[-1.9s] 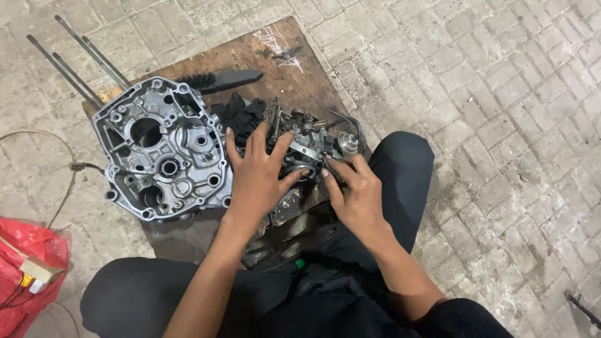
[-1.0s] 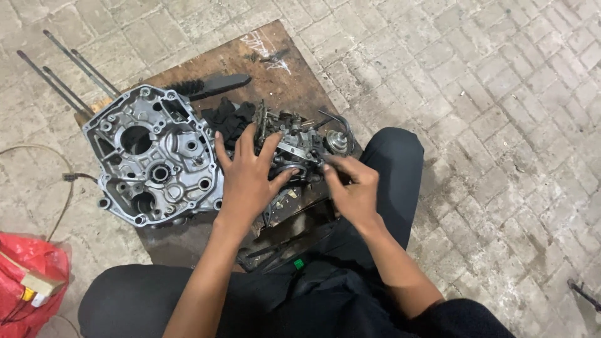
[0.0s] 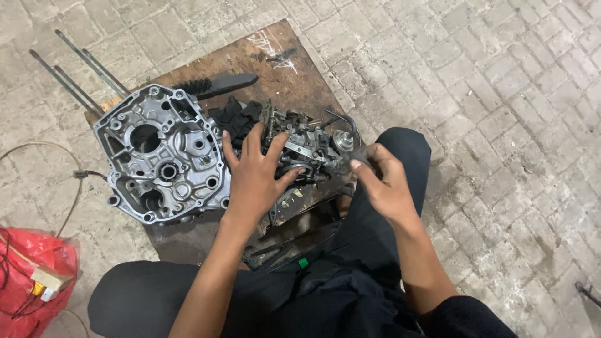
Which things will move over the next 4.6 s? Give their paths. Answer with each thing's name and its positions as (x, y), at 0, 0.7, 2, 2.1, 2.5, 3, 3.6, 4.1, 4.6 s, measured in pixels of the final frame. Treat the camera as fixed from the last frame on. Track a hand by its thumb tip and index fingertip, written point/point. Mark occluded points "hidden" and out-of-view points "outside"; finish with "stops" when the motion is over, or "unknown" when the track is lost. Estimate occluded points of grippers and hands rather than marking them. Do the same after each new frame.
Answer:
folded dark gray sandpaper: (361, 161) (329, 162) (327, 166) (326, 164) (327, 185) (330, 160) (329, 164) (329, 159) (337, 164)
right hand: (349, 165)/(349, 165) (330, 158)/(331, 150) (326, 158)/(332, 163) (328, 155)/(331, 159) (326, 181)/(325, 182) (332, 158)/(329, 160) (329, 162)/(328, 165) (327, 160)/(326, 161) (338, 164)/(337, 163)

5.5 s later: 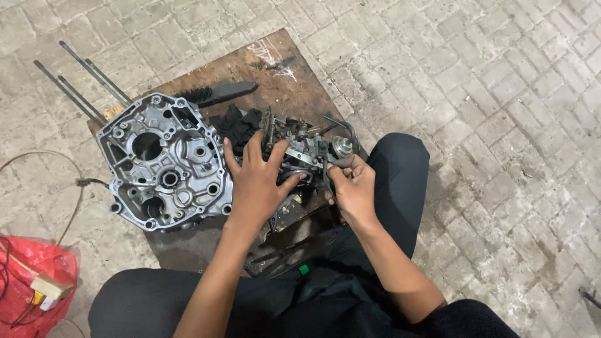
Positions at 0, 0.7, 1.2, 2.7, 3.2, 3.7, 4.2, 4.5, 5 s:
folded dark gray sandpaper: (332, 169) (327, 195) (331, 166) (327, 172) (329, 169) (319, 200) (310, 231) (305, 249) (355, 185)
small green plastic tool: (304, 269) (304, 269) (304, 269) (304, 269) (304, 269) (299, 266) (294, 263) (291, 261) hidden
right hand: (331, 167)/(331, 169) (324, 196)/(326, 195) (329, 163)/(330, 161) (325, 166)/(327, 171) (327, 167)/(330, 170) (301, 273)/(304, 261) (291, 277)/(297, 260) (299, 265)/(297, 253) (376, 163)/(353, 180)

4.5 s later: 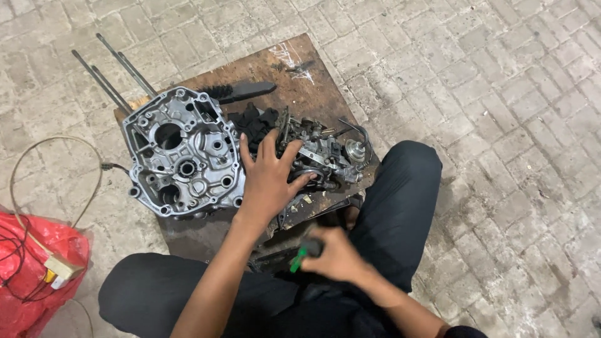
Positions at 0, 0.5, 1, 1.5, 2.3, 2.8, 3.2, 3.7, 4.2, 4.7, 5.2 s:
folded dark gray sandpaper: (313, 247) (366, 187) (341, 172) (342, 167) (334, 178) (348, 170) (338, 171) (332, 165) (335, 164) (335, 172) (342, 169)
right hand: (306, 262)/(305, 251) (387, 166)/(364, 182) (335, 169)/(338, 166) (337, 163)/(338, 170) (335, 175)/(340, 179) (353, 161)/(350, 179) (338, 165)/(344, 185) (330, 160)/(330, 162) (333, 159)/(338, 152) (319, 177)/(327, 160) (334, 165)/(331, 160)

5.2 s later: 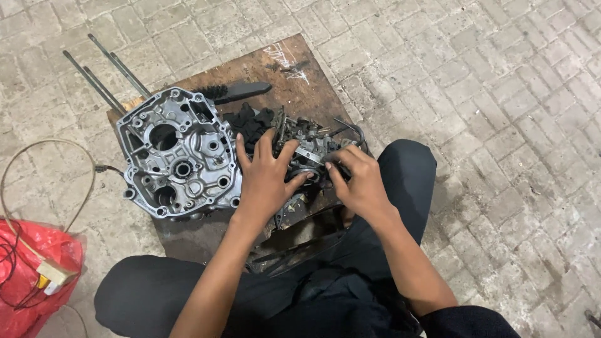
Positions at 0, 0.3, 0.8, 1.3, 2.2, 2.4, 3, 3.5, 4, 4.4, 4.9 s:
folded dark gray sandpaper: (338, 168) (334, 168) (333, 167) (336, 158) (320, 164) (303, 160) (313, 173) (317, 161) (305, 155) stops
left hand: (304, 175)/(294, 145) (304, 176)/(294, 145) (304, 175)/(292, 146) (303, 174)/(294, 143) (304, 174)/(283, 124) (295, 173)/(285, 124) (302, 173)/(285, 126) (305, 178)/(282, 127) (304, 176)/(285, 137) (301, 175)/(283, 144) (303, 175)/(283, 145)
right hand: (330, 163)/(326, 159) (328, 160)/(326, 160) (328, 159)/(324, 163) (331, 150)/(325, 150) (312, 160)/(307, 154) (294, 154)/(290, 141) (301, 171)/(297, 153) (309, 162)/(307, 155) (296, 151)/(295, 151) stops

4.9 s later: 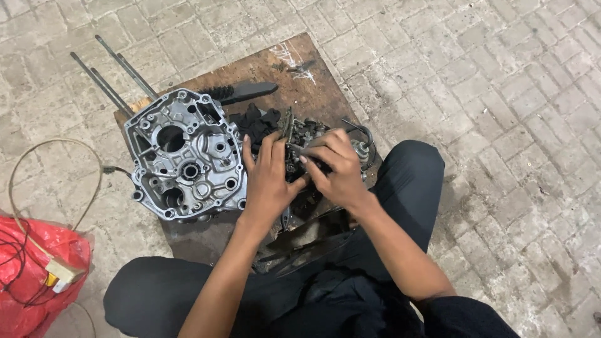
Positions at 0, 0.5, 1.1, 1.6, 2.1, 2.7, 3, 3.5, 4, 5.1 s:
folded dark gray sandpaper: (310, 158) (368, 189) (359, 186) (357, 183) (344, 182) (344, 179) (345, 177) (347, 185) (397, 170) (369, 170)
left hand: (307, 173)/(287, 144) (305, 182)/(287, 137) (297, 185)/(288, 140) (303, 181)/(287, 139) (306, 182)/(287, 139) (306, 179)/(286, 136) (306, 179)/(284, 137) (303, 176)/(285, 134) stops
right hand: (302, 153)/(302, 151) (363, 181)/(359, 183) (350, 185)/(352, 183) (348, 182)/(350, 179) (338, 170)/(333, 172) (348, 171)/(337, 176) (351, 171)/(338, 175) (350, 179)/(338, 186) (391, 164)/(393, 170) (361, 163)/(369, 164)

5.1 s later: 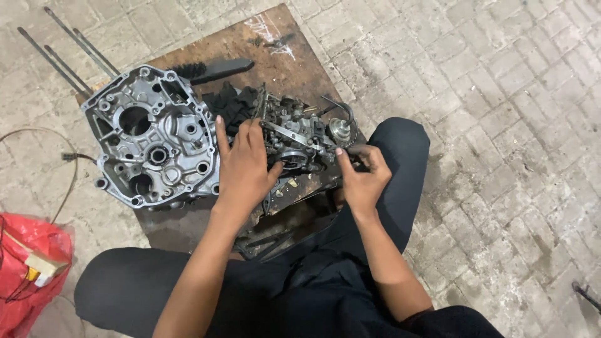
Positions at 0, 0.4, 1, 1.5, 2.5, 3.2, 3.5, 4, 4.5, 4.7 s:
folded dark gray sandpaper: (349, 157) (357, 151) (351, 145) (361, 147) (358, 147) (352, 141) (352, 143) (352, 138) (353, 142) (354, 143)
right hand: (341, 149)/(349, 150) (346, 149)/(352, 146) (340, 143)/(347, 146) (351, 147)/(355, 145) (345, 144)/(354, 146) (340, 129)/(358, 153) (340, 134)/(352, 147) (340, 130)/(355, 146) (345, 135)/(356, 148) (348, 144)/(351, 139)

